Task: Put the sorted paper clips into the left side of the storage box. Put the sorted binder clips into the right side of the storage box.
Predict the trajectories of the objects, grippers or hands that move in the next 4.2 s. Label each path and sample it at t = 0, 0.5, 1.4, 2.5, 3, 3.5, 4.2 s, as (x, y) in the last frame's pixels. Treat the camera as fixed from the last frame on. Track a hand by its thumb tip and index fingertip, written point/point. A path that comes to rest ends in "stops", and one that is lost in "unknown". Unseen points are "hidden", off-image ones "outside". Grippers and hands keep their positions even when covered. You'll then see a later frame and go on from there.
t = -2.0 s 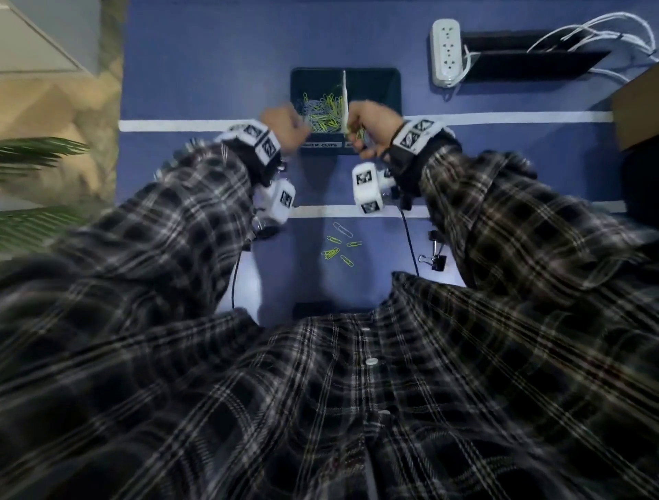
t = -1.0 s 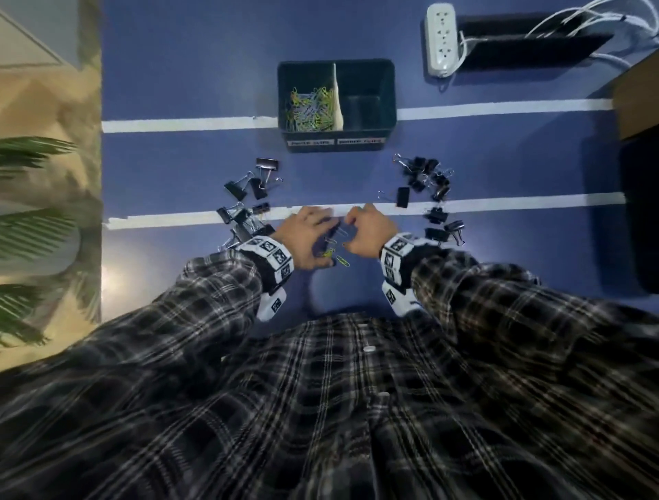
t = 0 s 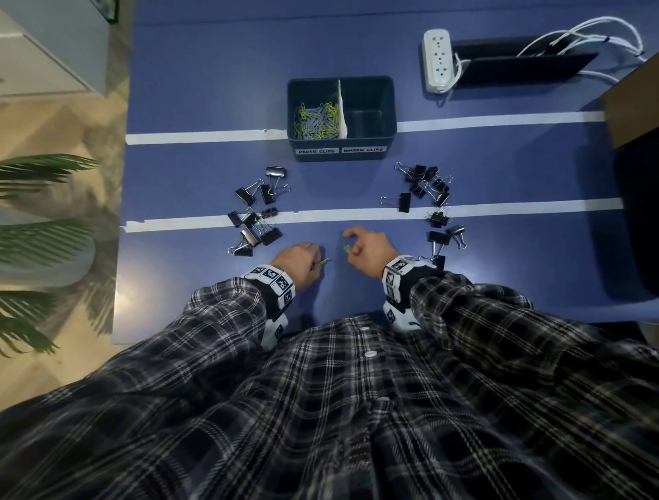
bunch of yellow-green paper clips: (348, 248) (367, 248) (368, 250) (314, 113) hidden hidden hidden
few blue and yellow paper clips: (322, 262) (335, 246) (323, 254) hidden hidden hidden hidden
black binder clip: (271, 236) (271, 236) (271, 236) (271, 236) (258, 243) (264, 252) (290, 226)
black binder clip: (249, 236) (249, 236) (249, 236) (250, 244) (240, 254) (234, 257) hidden
left hand: (318, 266)/(315, 261) (333, 253)/(329, 251) (320, 254)/(317, 252) (260, 256)/(250, 230) (249, 266)/(241, 242) (245, 272)/(239, 241) (241, 225)/(236, 225)
right hand: (353, 252)/(347, 244) (368, 236)/(355, 242) (361, 232)/(353, 244) (311, 95)/(311, 95) (263, 256)/(254, 232) (262, 254)/(248, 234) (282, 215)/(283, 217)

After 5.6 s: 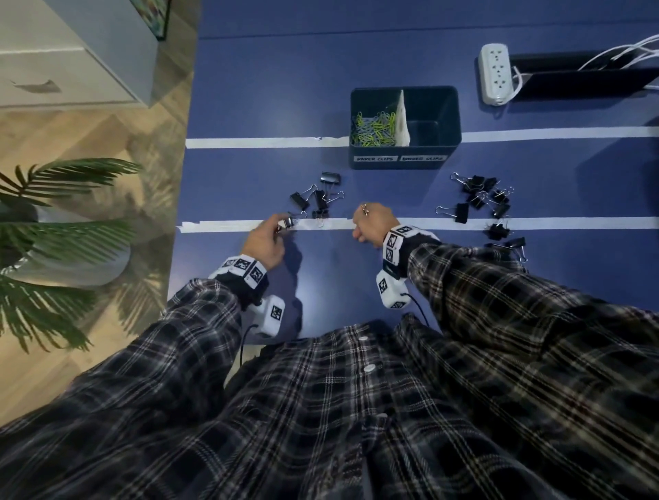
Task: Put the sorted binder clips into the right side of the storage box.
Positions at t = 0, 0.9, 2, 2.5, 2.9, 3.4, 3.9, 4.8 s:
black binder clip: (300, 200) (300, 200) hidden hidden hidden (319, 223) (319, 208) hidden
black binder clip: (321, 199) (321, 199) hidden hidden (323, 199) (335, 208) (335, 208) (337, 194)
small black binder clip: (320, 214) (287, 233) hidden hidden hidden hidden hidden hidden
black binder clip: (364, 212) (368, 221) (456, 116) hidden hidden hidden hidden hidden
black binder clip: (461, 212) (461, 212) (461, 212) (468, 207) (473, 203) (479, 198) (502, 230) (496, 212)
left hand: (278, 240)/(287, 226) (304, 232)/(282, 225) (426, 112)/(406, 122) (391, 110)/(383, 125) (321, 205)/(313, 193) (330, 224)/(320, 209) (316, 216)/(311, 212) (343, 199)/(339, 193)
right hand: (359, 214)/(357, 226) (359, 226)/(366, 225) (475, 50)/(451, 88) (474, 140)/(467, 159) (454, 227)/(452, 207) (474, 196)/(477, 205) (488, 225)/(512, 228) (496, 198)/(490, 203)

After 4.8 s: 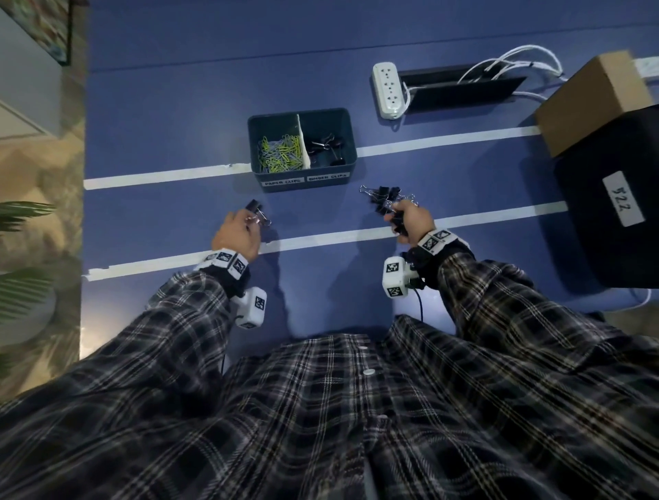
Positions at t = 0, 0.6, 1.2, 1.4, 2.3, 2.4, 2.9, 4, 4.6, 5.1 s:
black binder clip: (254, 208) (249, 216) (320, 131) hidden hidden hidden hidden hidden hidden hidden
black binder clip: (398, 221) (340, 138) hidden hidden hidden hidden hidden hidden hidden hidden
black binder clip: (421, 246) (421, 246) (409, 211) (444, 239) hidden hidden hidden hidden hidden hidden
black binder clip: (409, 256) (409, 256) (409, 256) (409, 256) (409, 240) (417, 236) (426, 209) (376, 152) hidden hidden
bunch of black binder clips: (382, 197) (382, 197) (382, 197) (382, 197) (363, 228) (358, 234) (347, 241) (323, 256) (307, 130) hidden
left hand: (255, 225)/(253, 219) (255, 224)/(241, 207) (328, 145)/(314, 129) (351, 154)/(336, 125) (367, 231)/(372, 223) (362, 236)/(364, 227) (354, 243)/(351, 236) (328, 260)/(319, 255) (317, 134)/(316, 122) (351, 261)/(349, 237)
right hand: (396, 208)/(391, 213) (336, 113)/(334, 126) (408, 207)/(405, 224) (433, 236)/(435, 236) (407, 246)/(412, 235) (411, 234)/(414, 229) (407, 194)/(421, 217) (374, 150)/(370, 163) (370, 89)/(350, 125) (401, 216)/(407, 192)

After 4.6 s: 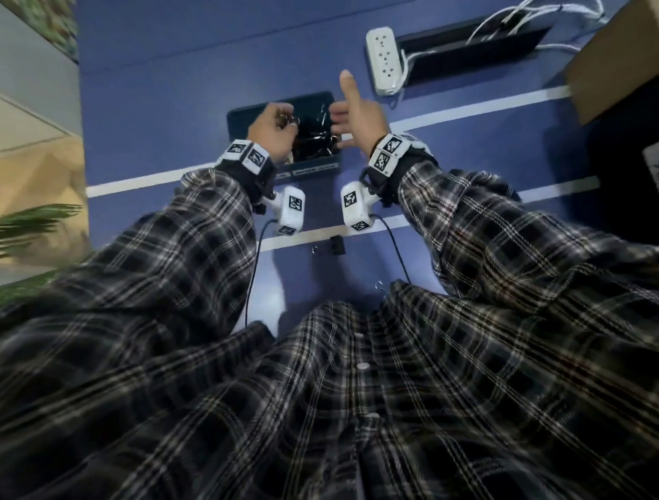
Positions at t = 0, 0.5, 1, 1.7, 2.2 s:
black binder clip: (398, 288) (398, 288) (398, 288) (338, 231) (318, 116)
black binder clip: hidden (403, 192) (414, 218) hidden hidden
small black binder clip: (389, 181) (389, 181) (389, 181) (389, 182) (399, 198)
left hand: (294, 127)/(294, 113) (343, 258)/(341, 232) (368, 283)/(377, 262) (343, 239)/(342, 219) (324, 136)/(321, 110)
right hand: (344, 72)/(329, 113) (397, 206)/(404, 179) (414, 226)/(415, 212) (391, 183)/(413, 171) (385, 200)/(396, 210)

